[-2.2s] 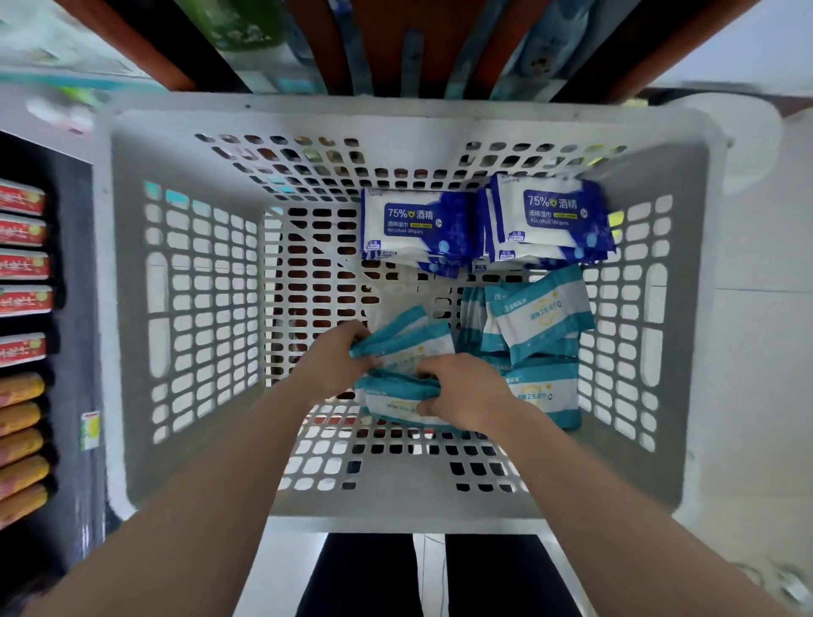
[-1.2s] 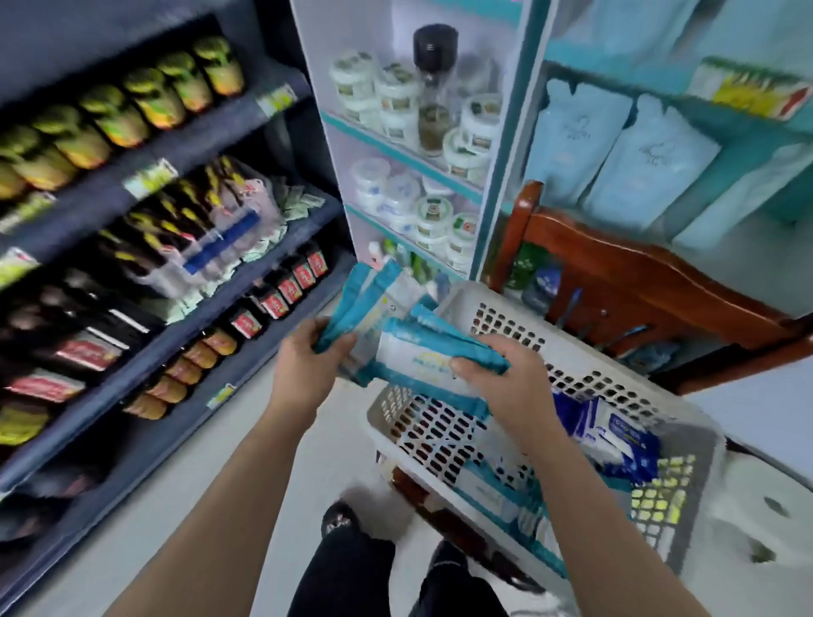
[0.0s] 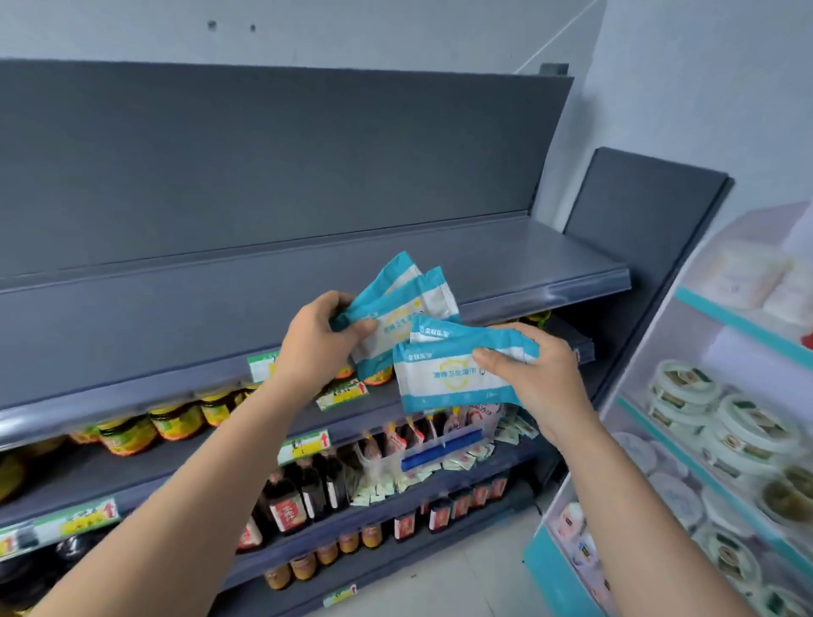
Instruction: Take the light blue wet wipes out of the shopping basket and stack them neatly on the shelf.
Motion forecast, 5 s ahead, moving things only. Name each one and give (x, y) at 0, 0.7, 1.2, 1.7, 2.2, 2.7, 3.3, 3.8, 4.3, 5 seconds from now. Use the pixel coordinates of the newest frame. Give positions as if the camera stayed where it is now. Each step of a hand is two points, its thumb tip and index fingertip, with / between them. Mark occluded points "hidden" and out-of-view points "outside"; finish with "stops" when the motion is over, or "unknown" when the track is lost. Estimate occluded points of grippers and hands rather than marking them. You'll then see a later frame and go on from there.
light blue wet wipe packs: (399, 309) (383, 222) (375, 221) (359, 227) (369, 227) (370, 216) stops
light blue wet wipe packs: (460, 366) (407, 267) (392, 269) (371, 263) (374, 265) (371, 252) stops
left hand: (372, 316)/(364, 306) (364, 219)/(360, 214) (357, 220)/(354, 208) (386, 249)/(333, 229) (377, 257)/(359, 244) (369, 249)/(348, 233) (359, 238)/(345, 234) (363, 240)/(346, 240) (364, 225)/(357, 215) (370, 244)/(354, 231)
right hand: (473, 351)/(482, 336) (415, 236)/(417, 226) (402, 232)/(407, 228) (383, 229)/(384, 222) (385, 246)/(385, 229) (391, 241)/(395, 228) (394, 237)/(401, 229) (398, 238)/(404, 229) (403, 218)/(397, 221) (394, 231)/(404, 232)

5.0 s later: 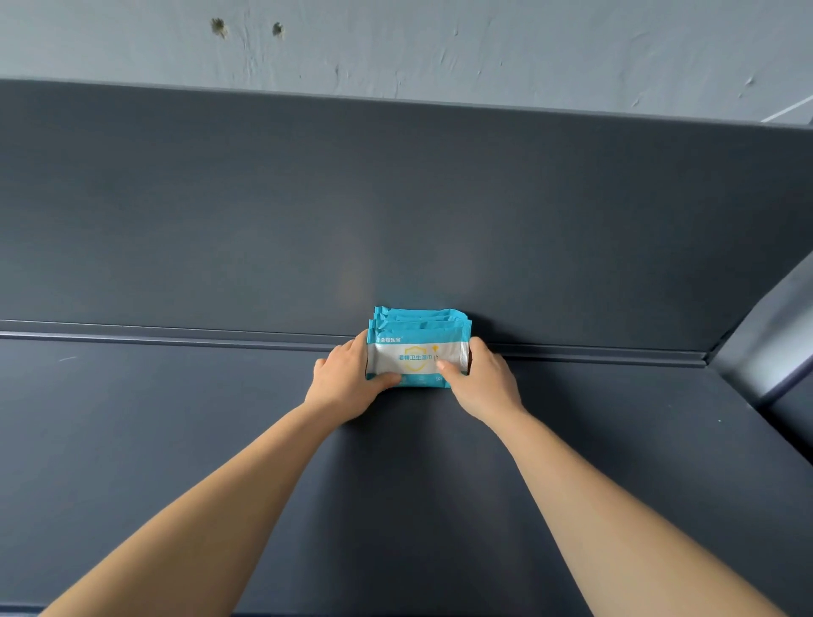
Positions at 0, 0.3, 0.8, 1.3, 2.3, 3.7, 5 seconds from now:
left hand: (396, 372)/(381, 343) (397, 377)/(360, 316) (443, 380)/(444, 343) (508, 526)/(519, 498) unknown
right hand: (441, 358)/(460, 359) (449, 379)/(471, 361) (504, 420)/(522, 386) outside/(669, 610) unknown

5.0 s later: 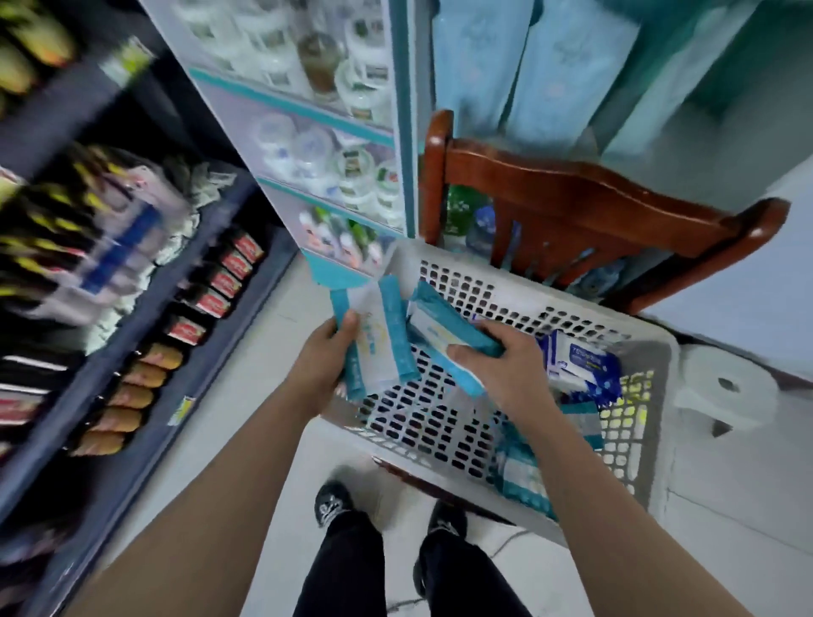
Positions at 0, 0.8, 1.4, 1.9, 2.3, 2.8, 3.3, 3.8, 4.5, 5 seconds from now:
light blue wet wipe packs: (375, 336) outside outside outside outside outside outside outside outside outside
light blue wet wipe packs: (450, 338) outside outside outside outside outside outside outside outside outside
left hand: (359, 313)/(370, 320) outside outside outside outside outside outside outside outside outside
right hand: (450, 348)/(457, 331) outside outside outside outside outside outside outside outside outside

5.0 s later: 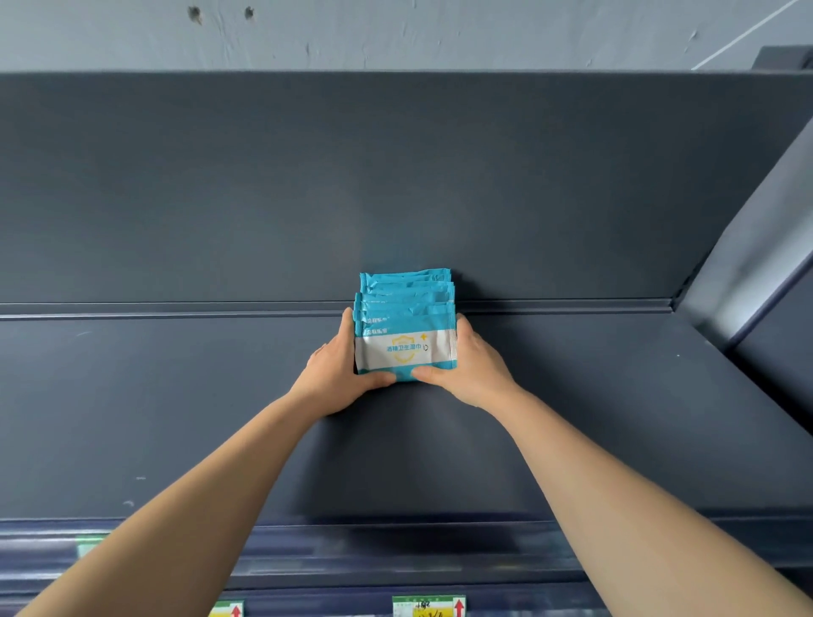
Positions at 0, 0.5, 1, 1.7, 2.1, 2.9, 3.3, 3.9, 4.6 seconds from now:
left hand: (393, 376)/(371, 322) (412, 380)/(400, 315) (468, 445)/(483, 408) outside unknown
right hand: (412, 372)/(443, 329) (454, 393)/(480, 346) (539, 498)/(575, 463) unknown

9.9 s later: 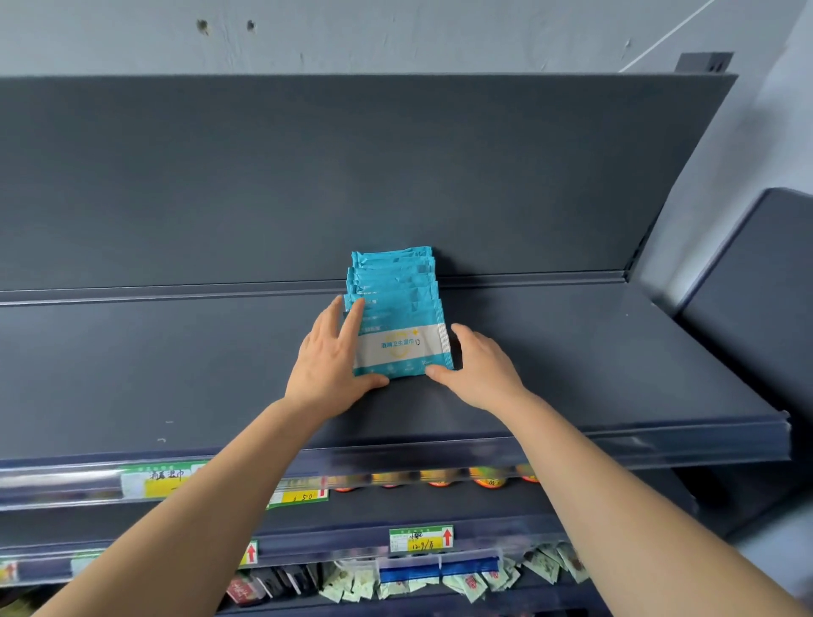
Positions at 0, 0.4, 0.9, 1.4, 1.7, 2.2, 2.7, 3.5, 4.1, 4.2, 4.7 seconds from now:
light blue wet wipe packs: (401, 345) (425, 367) (425, 367) (425, 367) hidden hidden hidden hidden hidden hidden hidden
left hand: (386, 375)/(358, 295) (420, 360)/(425, 315) (504, 456)/(531, 432) outside unknown
right hand: (427, 366)/(446, 333) (475, 367)/(492, 335) (605, 563)/(650, 530) unknown

